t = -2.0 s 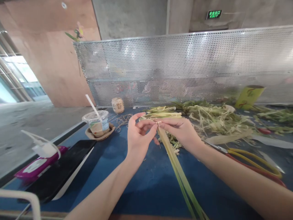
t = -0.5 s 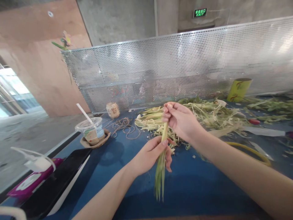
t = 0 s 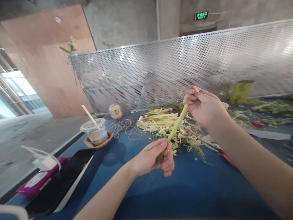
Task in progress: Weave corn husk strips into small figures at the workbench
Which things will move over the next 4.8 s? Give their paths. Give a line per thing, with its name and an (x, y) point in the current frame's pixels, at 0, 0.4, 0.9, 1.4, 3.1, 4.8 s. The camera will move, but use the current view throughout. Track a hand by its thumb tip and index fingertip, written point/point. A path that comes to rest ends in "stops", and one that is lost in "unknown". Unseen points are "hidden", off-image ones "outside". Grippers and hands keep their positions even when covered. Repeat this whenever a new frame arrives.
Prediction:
bundle of long green corn husk strips: (175, 128) (175, 117) (182, 125) (178, 148) (143, 136) (153, 158)
left hand: (168, 141)/(168, 152) (160, 134)/(159, 147) (173, 146)/(170, 162) (186, 176)/(182, 187) (138, 135)/(129, 148) (148, 133)/(152, 133)
right hand: (190, 91)/(197, 91) (197, 87)/(204, 87) (196, 88)/(205, 84) (160, 122)/(159, 123) (153, 145)/(160, 148) unknown

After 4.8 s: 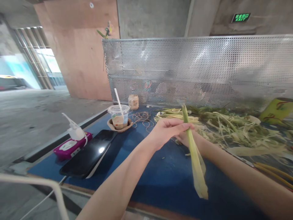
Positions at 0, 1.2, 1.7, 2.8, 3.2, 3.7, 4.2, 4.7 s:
bundle of long green corn husk strips: (195, 153) (192, 152) (176, 156) (173, 152) (179, 153) (201, 163) (202, 164) (198, 162)
left hand: (190, 126)/(195, 127) (190, 125)/(196, 127) (177, 119)/(175, 127) (169, 118)/(160, 123) (174, 118)/(166, 125) (202, 133)/(204, 136) (200, 128)/(199, 133) (200, 128)/(186, 123)

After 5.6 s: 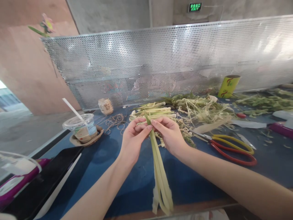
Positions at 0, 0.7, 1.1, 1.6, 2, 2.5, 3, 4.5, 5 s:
bundle of long green corn husk strips: (158, 162) (159, 163) (164, 159) (163, 159) (169, 164) (173, 158) (179, 155) (168, 141) (166, 142)
left hand: (151, 125)/(145, 121) (153, 126)/(146, 121) (156, 129)/(147, 118) (146, 125)/(148, 123) (149, 131)/(154, 130) (147, 130)/(138, 110) (147, 132)/(142, 107) (146, 126)/(145, 127) (146, 127)/(143, 125)

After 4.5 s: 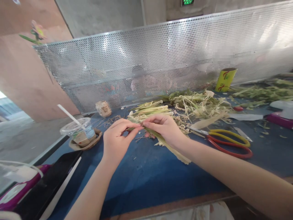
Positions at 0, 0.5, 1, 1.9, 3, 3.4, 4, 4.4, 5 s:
left hand: (140, 127)/(139, 128) (140, 127)/(137, 126) (141, 130)/(134, 118) (140, 130)/(142, 131) (144, 129)/(142, 127) (143, 128)/(143, 129) (139, 125)/(140, 125) stops
right hand: (143, 124)/(145, 124) (145, 122)/(148, 122) (144, 127)/(142, 126) (144, 123)/(143, 127) (145, 124)/(144, 123) (145, 123)/(144, 124) (144, 127)/(141, 132) (144, 123)/(144, 126) (147, 121)/(145, 116)

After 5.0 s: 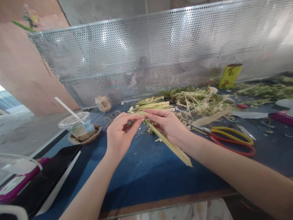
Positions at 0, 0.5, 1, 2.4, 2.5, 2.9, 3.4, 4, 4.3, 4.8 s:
bundle of long green corn husk strips: (165, 140) (168, 147) (170, 145) (168, 145) (168, 145) (170, 146) (170, 148) stops
left hand: (140, 120)/(142, 120) (145, 122)/(143, 122) (147, 124)/(141, 120) (146, 123)/(143, 121) (146, 124)/(143, 124) (146, 126)/(145, 128) (147, 126)/(145, 126) (145, 125)/(144, 125) stops
right hand: (148, 116)/(146, 111) (146, 117)/(144, 117) (147, 115)/(146, 118) (146, 120)/(145, 121) (147, 120)/(146, 122) (150, 124)/(148, 126) (150, 129)/(148, 130) (148, 125)/(141, 115) (149, 122)/(141, 113) (148, 125)/(142, 116)

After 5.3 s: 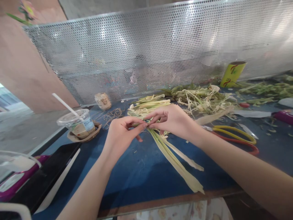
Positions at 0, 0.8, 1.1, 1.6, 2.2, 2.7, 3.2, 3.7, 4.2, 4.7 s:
bundle of long green corn husk strips: (169, 153) (171, 153) (172, 152) (173, 154) (169, 158) (171, 158) (173, 158) (174, 159) (176, 164) (183, 160)
left hand: (147, 125)/(146, 125) (148, 126)/(146, 126) (146, 125)/(145, 125) (147, 126)/(147, 126) (146, 126)/(148, 128) (144, 128)/(149, 128) (147, 127)/(149, 129) (147, 129)/(150, 130) (150, 130)/(153, 133) (149, 131)/(153, 132)
right hand: (151, 127)/(144, 120) (153, 126)/(148, 126) (152, 123)/(150, 120) (149, 120)/(151, 113) (151, 124)/(149, 109) (150, 120)/(150, 112) (150, 120)/(152, 108) (153, 126)/(154, 114) (158, 129)/(156, 121) (160, 129)/(157, 129)

